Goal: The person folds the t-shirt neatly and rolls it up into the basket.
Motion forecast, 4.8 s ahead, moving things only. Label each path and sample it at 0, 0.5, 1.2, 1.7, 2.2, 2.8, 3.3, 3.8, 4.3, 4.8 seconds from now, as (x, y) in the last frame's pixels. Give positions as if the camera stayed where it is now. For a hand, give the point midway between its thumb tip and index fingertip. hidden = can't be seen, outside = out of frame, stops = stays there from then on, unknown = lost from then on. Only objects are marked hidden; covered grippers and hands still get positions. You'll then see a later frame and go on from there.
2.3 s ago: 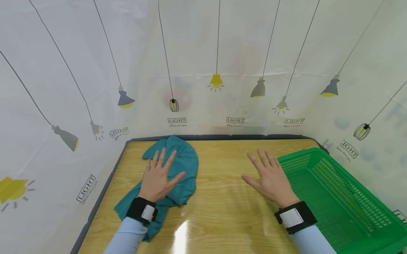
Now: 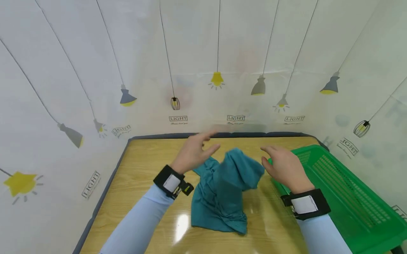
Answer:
teal t-shirt: (225, 188) (226, 190) (221, 189) (221, 164) (211, 173) (213, 172) (212, 182) (212, 182) (211, 180) (209, 173)
left hand: (219, 139) (214, 207) (186, 193) (146, 145) (166, 162) (181, 157) unknown
right hand: (258, 152) (249, 178) (258, 172) (308, 122) (270, 161) (269, 157) (268, 183) (254, 200) (241, 190) (252, 189)

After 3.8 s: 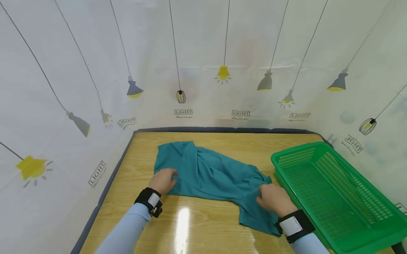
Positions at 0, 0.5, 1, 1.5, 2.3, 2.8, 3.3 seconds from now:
teal t-shirt: (216, 179) (215, 174) (213, 167) (212, 167) (212, 165) (212, 165) (219, 157)
green plastic basket: (335, 195) (335, 195) (335, 195) (335, 195) (345, 188) stops
left hand: (179, 175) (180, 173) (176, 165) (172, 172) (180, 170) (174, 168) (167, 146)
right hand: (258, 195) (244, 186) (256, 185) (259, 189) (270, 167) (265, 160) (280, 137)

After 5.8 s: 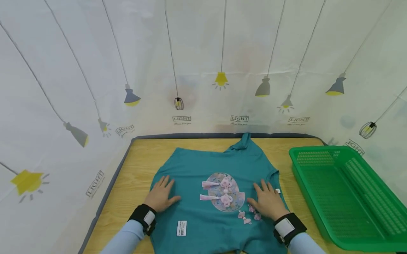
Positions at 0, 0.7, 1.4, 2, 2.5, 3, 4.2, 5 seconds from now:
teal t-shirt: (219, 195) (217, 189) (218, 186) (219, 184) (219, 188) (218, 182) (218, 183) (220, 194)
left hand: (178, 186) (189, 185) (187, 195) (180, 222) (169, 229) (171, 211) (166, 212) (159, 234)
right hand: (250, 187) (254, 177) (256, 192) (273, 215) (272, 206) (269, 191) (264, 206) (285, 232)

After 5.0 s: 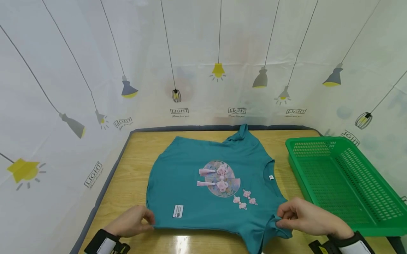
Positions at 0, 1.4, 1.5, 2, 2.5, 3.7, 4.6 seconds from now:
teal t-shirt: (216, 185) (215, 179) stops
left hand: (157, 224) (167, 188) (167, 188) (165, 185) (166, 184) (168, 184) (188, 196)
right hand: (279, 220) (260, 175) (261, 176) (264, 167) (262, 166) (263, 184) (248, 188)

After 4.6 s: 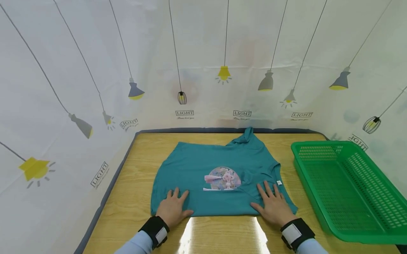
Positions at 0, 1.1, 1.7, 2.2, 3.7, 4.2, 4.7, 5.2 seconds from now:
left hand: (192, 198) (190, 194) (189, 190) (214, 180) (182, 192) (173, 192) (188, 183) (190, 186)
right hand: (253, 191) (246, 178) (255, 174) (267, 171) (242, 177) (244, 181) (255, 182) (254, 183)

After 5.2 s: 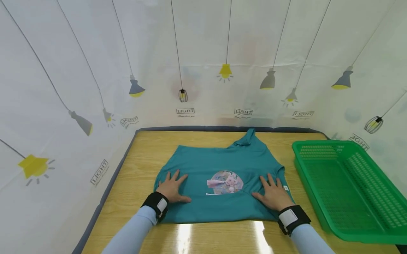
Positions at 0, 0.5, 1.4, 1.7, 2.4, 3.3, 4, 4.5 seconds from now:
teal t-shirt: (221, 183) (222, 196) (224, 200) (224, 199) (223, 200) (225, 199) (224, 207) (224, 208)
right hand: (255, 182) (258, 194) (261, 167) (264, 154) (259, 150) (261, 144) (267, 165) (274, 173)

